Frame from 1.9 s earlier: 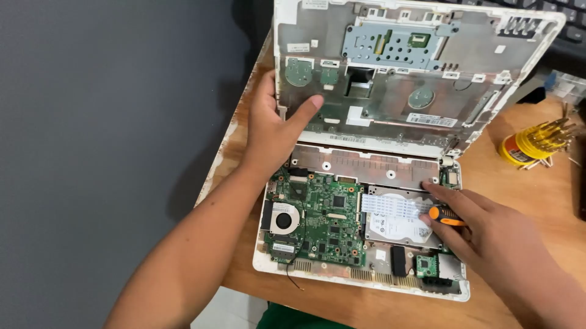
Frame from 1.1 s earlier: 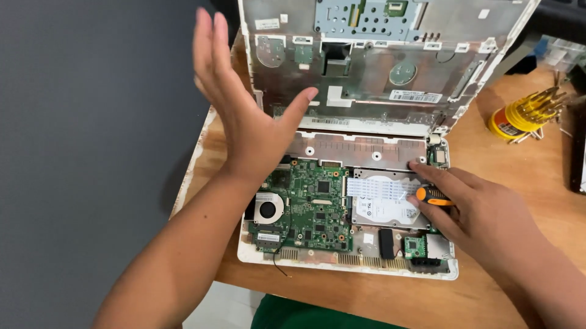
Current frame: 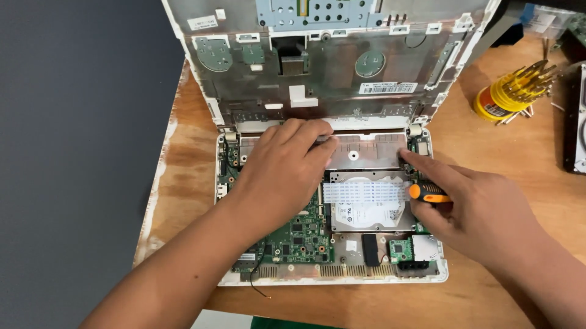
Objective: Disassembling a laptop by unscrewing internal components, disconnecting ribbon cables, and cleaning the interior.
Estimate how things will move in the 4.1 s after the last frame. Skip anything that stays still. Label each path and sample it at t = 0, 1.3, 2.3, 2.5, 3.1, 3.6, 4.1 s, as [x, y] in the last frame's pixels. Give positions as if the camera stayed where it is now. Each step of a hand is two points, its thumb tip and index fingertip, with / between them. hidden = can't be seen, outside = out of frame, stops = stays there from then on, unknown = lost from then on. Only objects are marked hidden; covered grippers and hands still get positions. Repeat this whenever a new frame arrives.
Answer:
orange and black screwdriver: [428, 193] [441, 216] [413, 236] [408, 236] [410, 243] [412, 239] [478, 201]
left hand: [322, 155]/[329, 144] [348, 212]/[348, 197] [362, 263]/[359, 190] [363, 267]/[361, 189] [377, 288]/[371, 197] [382, 259]/[375, 190] [380, 241]/[373, 193]
right hand: [418, 203]/[405, 151] [441, 218]/[411, 182] [427, 240]/[387, 191] [420, 242]/[389, 193] [430, 246]/[389, 197] [427, 243]/[388, 194] [472, 204]/[436, 158]

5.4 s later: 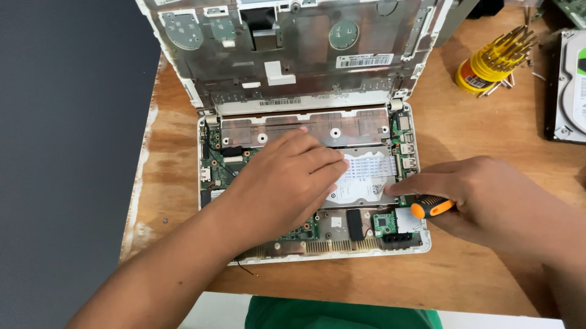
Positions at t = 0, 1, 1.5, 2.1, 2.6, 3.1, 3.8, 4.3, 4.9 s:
orange and black screwdriver: [431, 207] [447, 242] [426, 255] [424, 258] [422, 255] [419, 257] [462, 183] [460, 180] [457, 176]
left hand: [335, 180]/[346, 168] [332, 194]/[347, 179] [297, 145]/[329, 133] [311, 154]/[332, 143] [322, 190]/[332, 194] [303, 199]/[344, 215] [310, 209]/[343, 227] [316, 216]/[349, 224] [326, 217]/[351, 223]
right hand: [432, 212]/[388, 194] [455, 238]/[405, 222] [444, 250]/[385, 223] [446, 253]/[386, 230] [421, 247]/[372, 224] [428, 244]/[366, 224] [444, 180]/[445, 136] [451, 172]/[446, 124] [449, 167]/[445, 122]

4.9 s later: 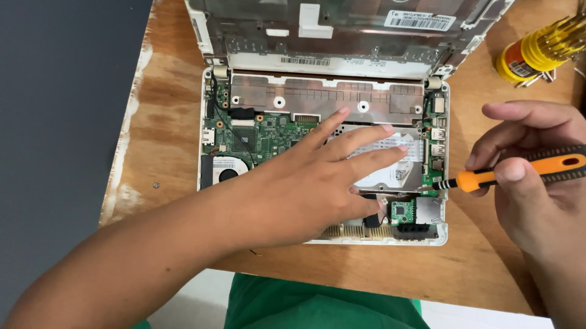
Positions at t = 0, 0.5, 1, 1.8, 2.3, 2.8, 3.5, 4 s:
orange and black screwdriver: [508, 173] [485, 235] [416, 253] [437, 242] [423, 260] [433, 241] [421, 242] [410, 239]
small black rectangular speaker: [371, 219] [371, 219] [370, 211] [388, 210] [371, 213] [380, 217] [371, 214] [374, 214]
left hand: [347, 201]/[373, 210] [334, 172]/[328, 194] [338, 182]/[336, 201] [353, 172]/[358, 184] [360, 194]/[349, 195] [377, 195]/[354, 200] [369, 185]/[372, 188] [368, 165]/[379, 164]
right hand: [507, 162]/[500, 110] [446, 213]/[429, 196] [385, 231]/[373, 214] [410, 234]/[398, 219] [411, 232]/[381, 218] [397, 243]/[394, 201] [387, 239]/[383, 208] [380, 234]/[378, 199]

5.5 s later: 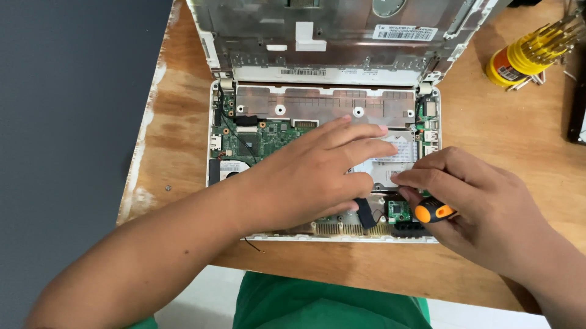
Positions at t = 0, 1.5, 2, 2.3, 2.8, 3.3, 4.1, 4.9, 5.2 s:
orange and black screwdriver: [434, 210] [451, 216] [429, 190] [428, 191] [433, 191] [437, 188] [443, 182] stops
thin black antenna wire: [241, 143] [241, 143] [241, 143] [241, 143] [241, 143] [241, 143] [241, 143] [268, 177] [267, 176]
left hand: [354, 207]/[347, 191] [347, 143]/[359, 134] [348, 196]/[358, 150] [347, 186]/[347, 153] [256, 74]/[257, 79] [234, 102]/[252, 93] [202, 121]/[253, 121] [227, 114]/[228, 106] [224, 119]/[224, 108]
right hand: [423, 198]/[399, 181] [419, 205]/[408, 189] [431, 189]/[399, 156] [425, 187]/[398, 157] [429, 186]/[401, 157] [433, 180]/[403, 153] [438, 183]/[407, 151] [437, 179]/[405, 148] [435, 181]/[404, 145]

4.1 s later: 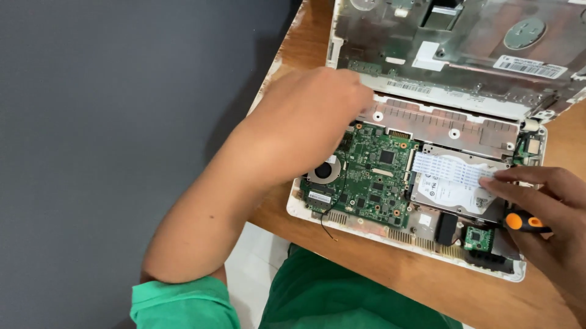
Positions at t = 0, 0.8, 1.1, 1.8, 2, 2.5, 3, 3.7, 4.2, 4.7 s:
orange and black screwdriver: [525, 221] [525, 219] [524, 220] [525, 221] [524, 221] [521, 222] [555, 227] [504, 224] [519, 234] [532, 242]
thin black antenna wire: [335, 196] [347, 175] [346, 174] [328, 87] [337, 57] [349, 99] [446, 192] [450, 195] [461, 194] [461, 171]
left hand: [311, 110]/[352, 120] [325, 110]/[330, 103] [322, 114]/[327, 104] [317, 79]/[319, 81] [320, 77]/[319, 80] [365, 112]/[372, 95] [422, 183]/[440, 168] [439, 203]/[435, 183] [452, 192]/[435, 187] [441, 174]/[445, 167]
right hand: [518, 221]/[490, 181] [518, 217]/[489, 177] [514, 218]/[488, 175] [514, 217]/[488, 179] [515, 216]/[488, 178] [520, 220]/[486, 182] [510, 205]/[500, 172] [458, 202]/[458, 187] [468, 204]/[471, 195] [479, 215]/[480, 194]

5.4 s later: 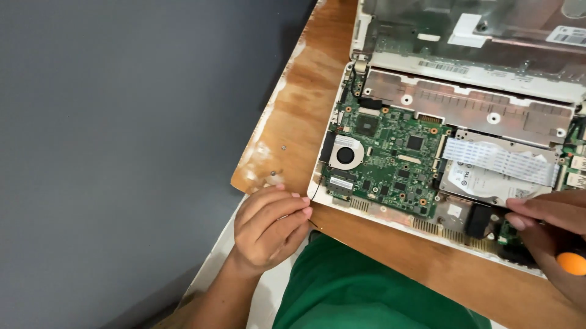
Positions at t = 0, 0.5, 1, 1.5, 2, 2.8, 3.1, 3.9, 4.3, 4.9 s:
orange and black screwdriver: [571, 261] [567, 261] [565, 258] [574, 256] [567, 252] [562, 250] [562, 251] [561, 254] [558, 255] [556, 256]
thin black antenna wire: [321, 178] [322, 178] [345, 169] [351, 159] [348, 152] stops
left hand: [307, 212]/[308, 213] [303, 217]/[306, 219] [303, 236]/[308, 220] [360, 66]/[345, 66] [357, 87]/[346, 70] [370, 51]/[362, 46] [374, 50]/[371, 32] [373, 48]/[375, 27] [376, 45]/[377, 24] [376, 41]/[377, 26]
right hand: [518, 222]/[509, 199] [507, 216]/[503, 205] [509, 218]/[507, 199] [517, 218]/[516, 195] [513, 220]/[507, 193] [510, 218]/[504, 192] [514, 220]/[507, 193] [509, 218]/[505, 206] stops

